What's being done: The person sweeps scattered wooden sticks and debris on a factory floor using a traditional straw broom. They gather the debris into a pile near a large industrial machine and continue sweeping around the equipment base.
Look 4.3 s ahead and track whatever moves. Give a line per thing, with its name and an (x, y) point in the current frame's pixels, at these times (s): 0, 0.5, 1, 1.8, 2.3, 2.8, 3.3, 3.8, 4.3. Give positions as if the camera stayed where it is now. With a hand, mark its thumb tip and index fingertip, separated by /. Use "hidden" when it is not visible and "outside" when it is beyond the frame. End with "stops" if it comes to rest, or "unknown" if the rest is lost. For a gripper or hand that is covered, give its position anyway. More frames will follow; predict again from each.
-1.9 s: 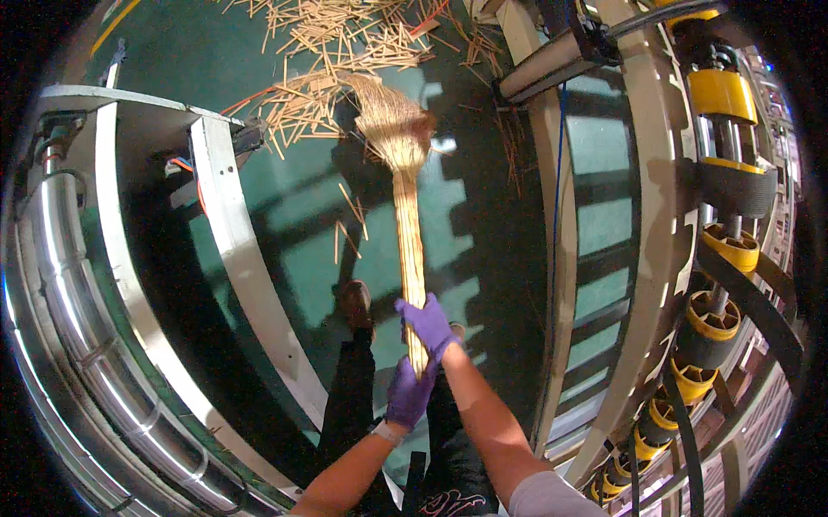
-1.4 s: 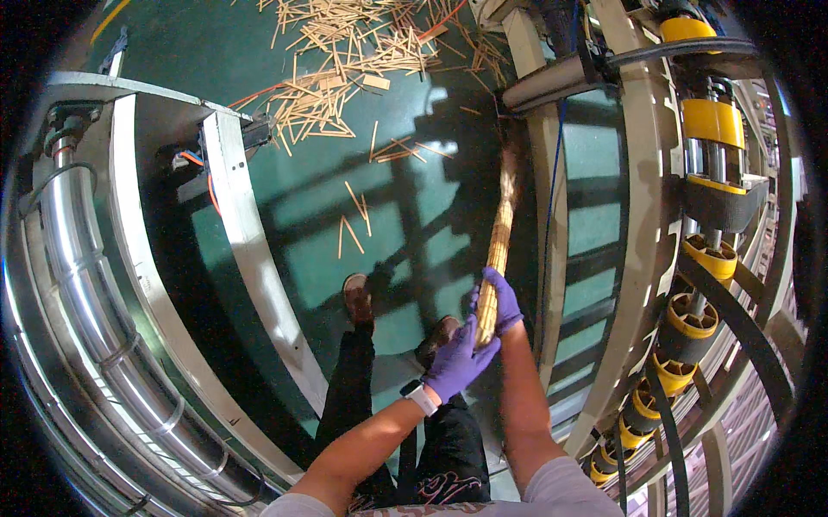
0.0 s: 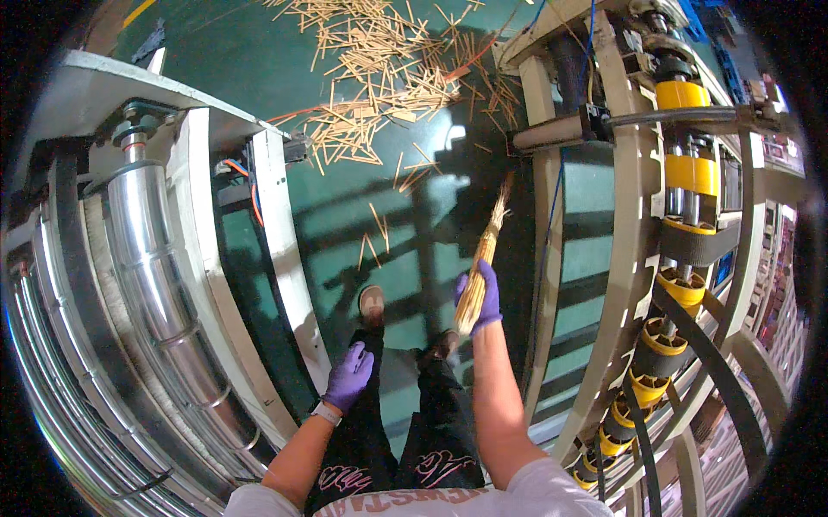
straw broom: (489, 239) (406, 227) (402, 159) (473, 133) (519, 126) (483, 80) (529, 55) (524, 72) (520, 61)
pile of wooden sticks: (375, 71) (371, 63) (383, 61) (407, 53) (405, 16) (386, 9) outside stops
left hand: (371, 359)/(362, 345) (364, 347)/(354, 336) (419, 340)/(406, 334) (438, 340)/(428, 332) (432, 308)/(422, 298) (355, 211)/(351, 205) (330, 193)/(328, 183) (369, 161)/(364, 161) (359, 155)/(351, 156)
right hand: (480, 262)/(466, 273) (431, 330)/(415, 343) (428, 197)/(425, 217) (508, 177)/(508, 193) (536, 187)/(525, 207) (486, 96)/(472, 111) (550, 83)/(538, 100) (524, 83)/(525, 102) (534, 73)/(532, 93)

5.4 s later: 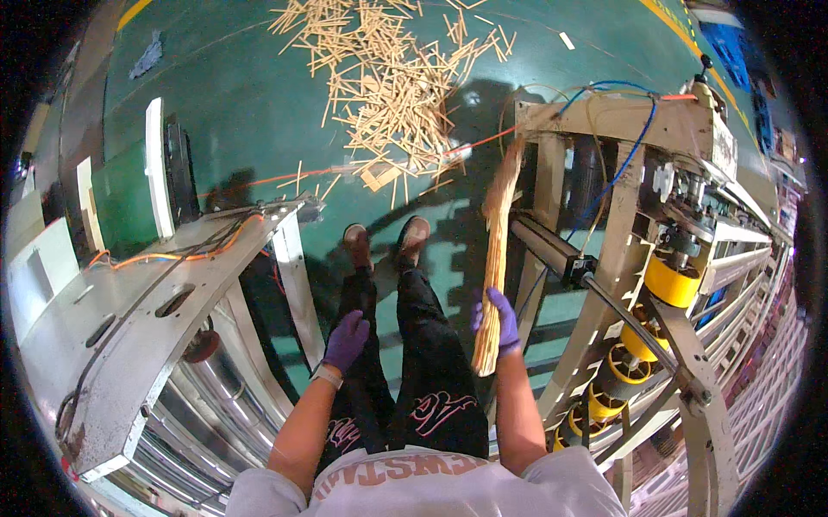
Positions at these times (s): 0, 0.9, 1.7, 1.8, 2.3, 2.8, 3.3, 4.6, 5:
straw broom: (497, 246) (401, 221) (379, 180) (411, 190) (407, 144) (393, 222) (361, 225) (385, 246) (408, 209)
pile of wooden sticks: (386, 80) (383, 78) (370, 59) (377, 57) stops
left hand: (365, 325)/(359, 314) (372, 330)/(367, 320) (372, 332)/(368, 324) (368, 331)/(364, 323) (369, 330)/(365, 320) (364, 327)/(359, 318) (378, 329)/(371, 320) (381, 333)/(378, 326) (375, 348)/(368, 341)
right hand: (492, 285)/(482, 290) (411, 252)/(391, 261) (396, 228)/(375, 237) (416, 239)/(393, 245) (418, 204)/(410, 213) (426, 280)/(423, 285) (401, 250)/(405, 261) (432, 268)/(444, 275) (477, 269)/(470, 281)

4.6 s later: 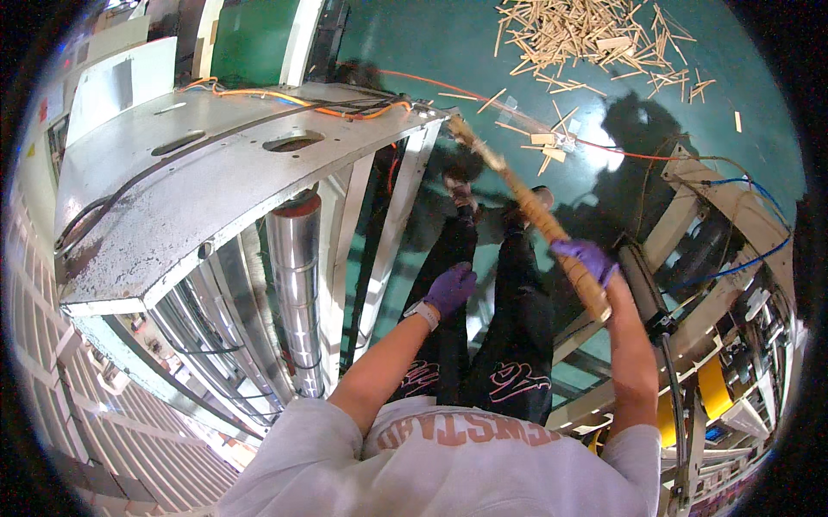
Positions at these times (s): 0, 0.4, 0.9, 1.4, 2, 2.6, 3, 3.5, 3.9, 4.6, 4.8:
straw broom: (524, 200) (564, 179) (487, 268) (418, 243) (505, 232) (554, 213) (550, 226) (610, 204) (577, 239) (551, 239) (583, 244)
left hand: (471, 279)/(469, 270) (456, 289)/(451, 279) (456, 341)/(440, 329) (454, 368)/(439, 358) (460, 349)/(440, 332) (461, 347)/(446, 331) (473, 334)/(463, 319) (493, 302)/(482, 280) (475, 273)/(468, 252) (454, 244)/(451, 224) (446, 231)/(440, 217)
right hand: (559, 245)/(562, 257) (597, 269)/(582, 276) (546, 313)/(549, 309) (481, 234)/(487, 228) (552, 300)/(553, 299) (580, 292)/(582, 291) (580, 321)/(590, 307) (618, 307)/(619, 305) (581, 314)/(577, 324) (550, 312)/(540, 326) (560, 346)/(547, 349)

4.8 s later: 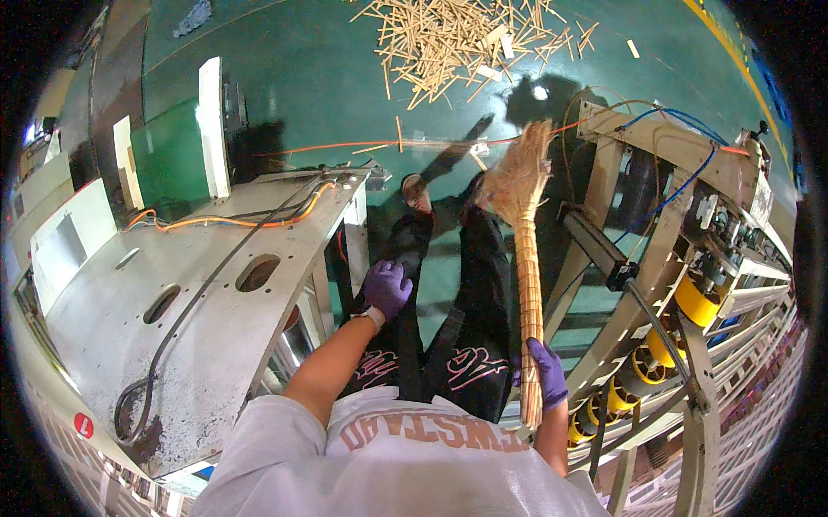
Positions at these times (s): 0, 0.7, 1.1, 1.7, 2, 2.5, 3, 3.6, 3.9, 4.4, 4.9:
straw broom: (525, 252) (518, 289) (503, 216) (471, 163) (430, 173) (413, 130) (408, 78) (379, 90) (309, 145) (313, 110) (321, 95)
left hand: (409, 281)/(400, 270) (409, 284)/(400, 278) (407, 291)/(397, 284) (416, 272)/(406, 266) (440, 287)/(428, 284) (475, 269)/(461, 263) (480, 262)/(466, 257) (465, 206)/(454, 206) (434, 173)/(423, 173) (399, 155)/(391, 161) (383, 157)/(377, 164)
right hand: (534, 341)/(526, 346) (528, 324)/(515, 331) (515, 279)/(500, 289) (504, 203)/(510, 210) (495, 235)/(500, 227) (476, 173)/(480, 159) (456, 112)/(464, 116) (456, 109)/(459, 112) (350, 146)/(366, 139) (338, 119)/(358, 120) (345, 80)/(370, 89)

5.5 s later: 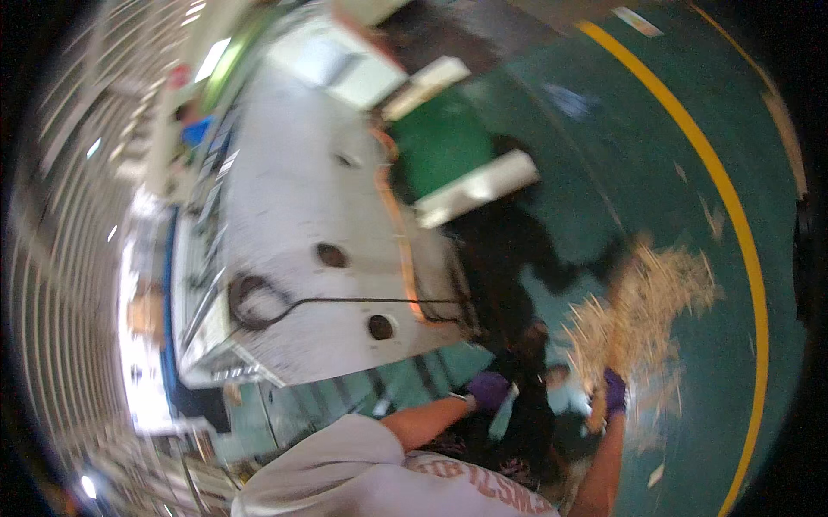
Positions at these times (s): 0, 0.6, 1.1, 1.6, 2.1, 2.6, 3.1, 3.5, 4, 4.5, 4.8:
straw broom: (616, 336) (633, 373) (569, 444) (673, 255) (685, 352) (669, 372) (673, 467) (673, 424) (722, 407) (738, 353) (757, 228)
pile of wooden sticks: (637, 323) (646, 333) (652, 332) (682, 292) (726, 216) (750, 141) hidden hidden hidden hidden hidden
left hand: (508, 392)/(501, 390) (514, 394)/(509, 386) (517, 347)/(511, 341) (503, 288)/(500, 283) (536, 281)/(536, 277) (550, 320)/(548, 314) (614, 364)/(616, 361) (616, 378)/(624, 377) (635, 348)/(630, 343) (643, 283)/(636, 285) (652, 276)/(643, 278)
right hand: (610, 369)/(602, 375) (618, 415)/(616, 421) (518, 476)/(513, 473) (661, 237)/(652, 239) (646, 366)/(641, 369) (646, 350)/(641, 350) (649, 461)/(644, 466) (653, 410)/(647, 411) (694, 416)/(689, 420) (722, 339)/(717, 345) (745, 246)/(738, 249)

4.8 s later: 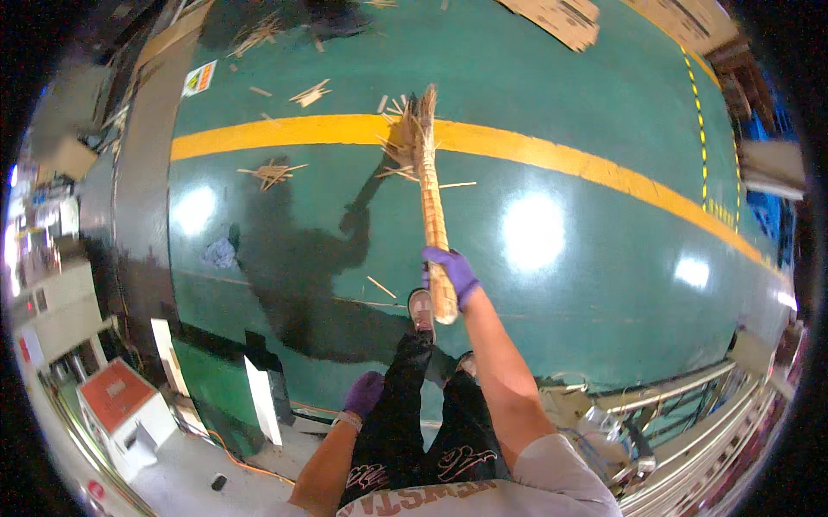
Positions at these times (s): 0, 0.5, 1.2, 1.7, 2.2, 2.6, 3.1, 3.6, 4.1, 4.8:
straw broom: (430, 194) (437, 242) (402, 337) (419, 416) (457, 446) (451, 434) (390, 379) (340, 411) (322, 435) (320, 451)
left hand: (379, 378)/(378, 381) (390, 374)/(392, 375) (474, 383)/(477, 383) (509, 417)/(511, 418) (546, 404)/(551, 400) (551, 395)/(555, 393) (516, 412)/(515, 410) (500, 403)/(492, 403) (448, 416)/(436, 416) (410, 453)/(408, 453)
right hand: (427, 252)/(426, 256) (436, 285)/(436, 293) (448, 340)/(460, 332) (470, 416)/(478, 407) (476, 445)/(488, 441) (484, 438)/(491, 427) (427, 381)/(434, 369) (346, 410)/(362, 404) (335, 433)/(350, 435) (334, 460)/(346, 455)

